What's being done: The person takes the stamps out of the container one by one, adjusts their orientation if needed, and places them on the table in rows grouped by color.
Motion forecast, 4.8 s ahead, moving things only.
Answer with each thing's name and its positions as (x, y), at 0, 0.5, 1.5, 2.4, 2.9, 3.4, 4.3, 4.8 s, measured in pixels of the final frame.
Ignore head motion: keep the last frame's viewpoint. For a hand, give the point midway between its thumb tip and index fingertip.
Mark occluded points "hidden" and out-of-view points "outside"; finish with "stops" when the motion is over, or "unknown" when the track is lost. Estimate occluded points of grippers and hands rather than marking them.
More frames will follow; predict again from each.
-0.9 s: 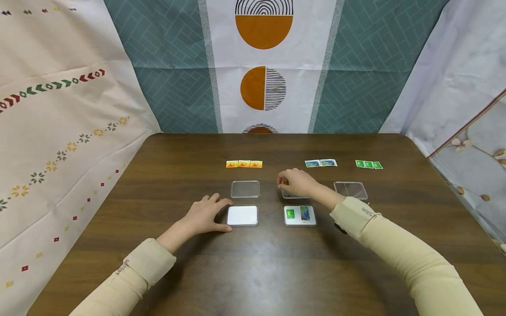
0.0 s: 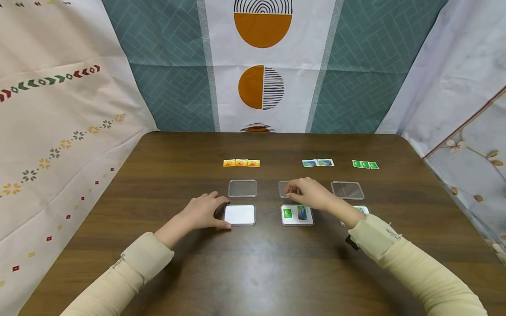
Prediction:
left hand: (227, 214) (239, 200) (279, 209) (284, 218) stops
right hand: (285, 196) (295, 204) (302, 213) (292, 215) stops

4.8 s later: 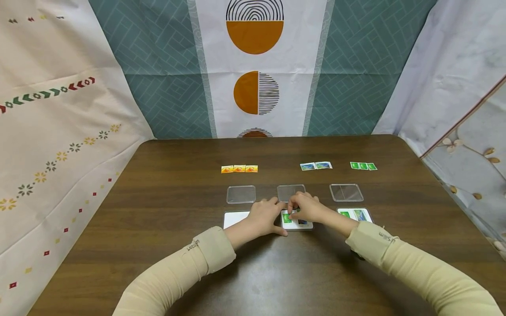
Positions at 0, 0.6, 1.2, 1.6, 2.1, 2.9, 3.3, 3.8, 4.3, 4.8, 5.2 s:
small green stamp: (287, 219) (287, 219) (287, 219) (288, 217) (288, 216) (288, 215) (292, 211) (297, 206) (303, 201) (311, 191) (321, 185)
right hand: (288, 217) (287, 220) (287, 220) (289, 218) (289, 215) (291, 212) (293, 209) (298, 204) (304, 198) (313, 190) (322, 183)

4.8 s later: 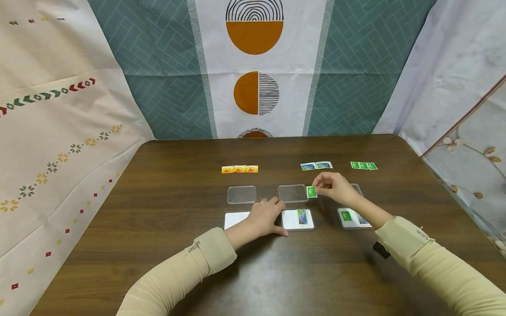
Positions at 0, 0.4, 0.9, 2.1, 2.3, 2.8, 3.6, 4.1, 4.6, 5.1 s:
small green stamp: (311, 191) (321, 185) (328, 179) (341, 164) (344, 163) (351, 165) (349, 164) stops
right hand: (313, 190) (323, 183) (329, 177) (343, 161) (345, 160) (351, 161) stops

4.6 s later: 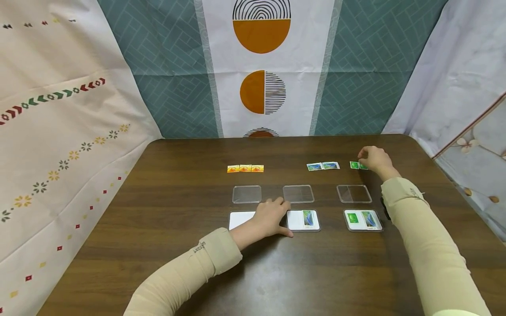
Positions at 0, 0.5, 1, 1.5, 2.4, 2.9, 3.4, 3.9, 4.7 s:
right hand: (358, 160) (357, 163) (351, 165) (343, 176) (315, 208) (308, 216) stops

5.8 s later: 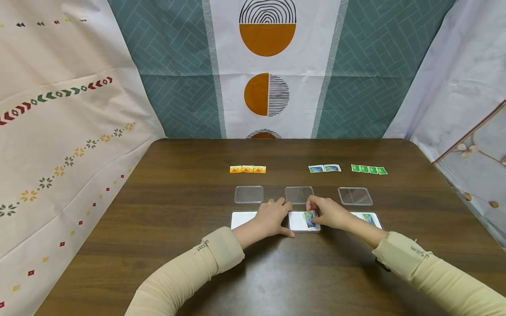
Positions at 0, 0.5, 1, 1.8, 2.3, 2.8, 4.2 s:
blue landscape stamp: (310, 219) (310, 220) (311, 222) (312, 220) (316, 214) (315, 211) (307, 168)
right hand: (310, 216) (309, 215) (307, 216) (310, 216) (312, 211) (313, 209) (305, 166)

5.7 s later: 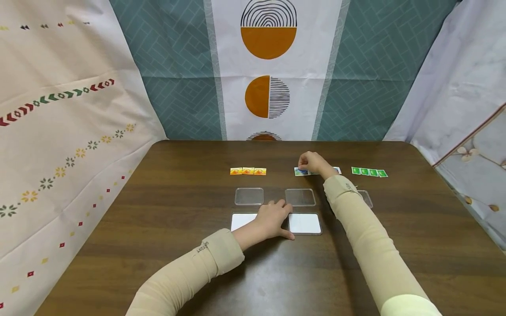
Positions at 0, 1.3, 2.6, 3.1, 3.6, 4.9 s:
left hand: (290, 227) (289, 227) (290, 227) (289, 227) (292, 225) (336, 228)
right hand: (298, 169) (303, 167) (318, 169) (319, 168) (322, 170) (348, 189)

